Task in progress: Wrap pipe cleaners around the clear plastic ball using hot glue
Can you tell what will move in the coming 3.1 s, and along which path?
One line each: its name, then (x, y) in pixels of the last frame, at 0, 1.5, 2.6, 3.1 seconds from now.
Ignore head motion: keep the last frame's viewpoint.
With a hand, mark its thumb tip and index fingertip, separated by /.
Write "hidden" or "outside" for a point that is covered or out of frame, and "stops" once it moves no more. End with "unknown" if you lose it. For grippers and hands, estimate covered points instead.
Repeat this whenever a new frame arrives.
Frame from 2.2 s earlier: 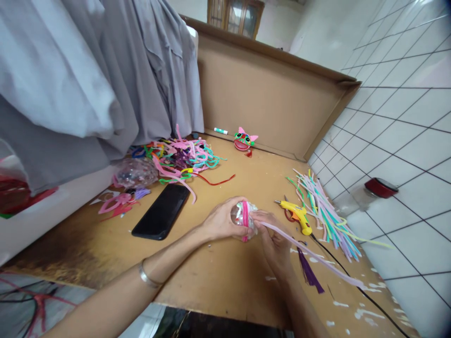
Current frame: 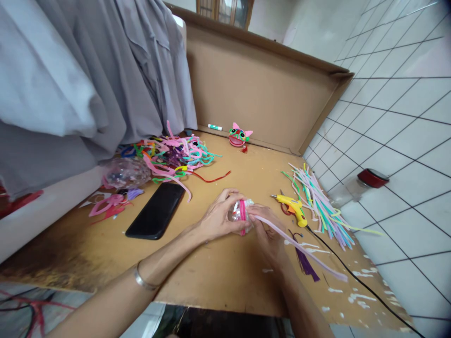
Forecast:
long pale pink pipe cleaner: (300, 247) (297, 247) (284, 254) (230, 180)
left hand: (247, 224)/(245, 201) (248, 224)/(247, 201) (245, 234)/(247, 202) (247, 227)/(244, 200)
right hand: (253, 217)/(245, 215) (254, 216)/(246, 215) (253, 214)/(251, 206) (260, 214)/(253, 208)

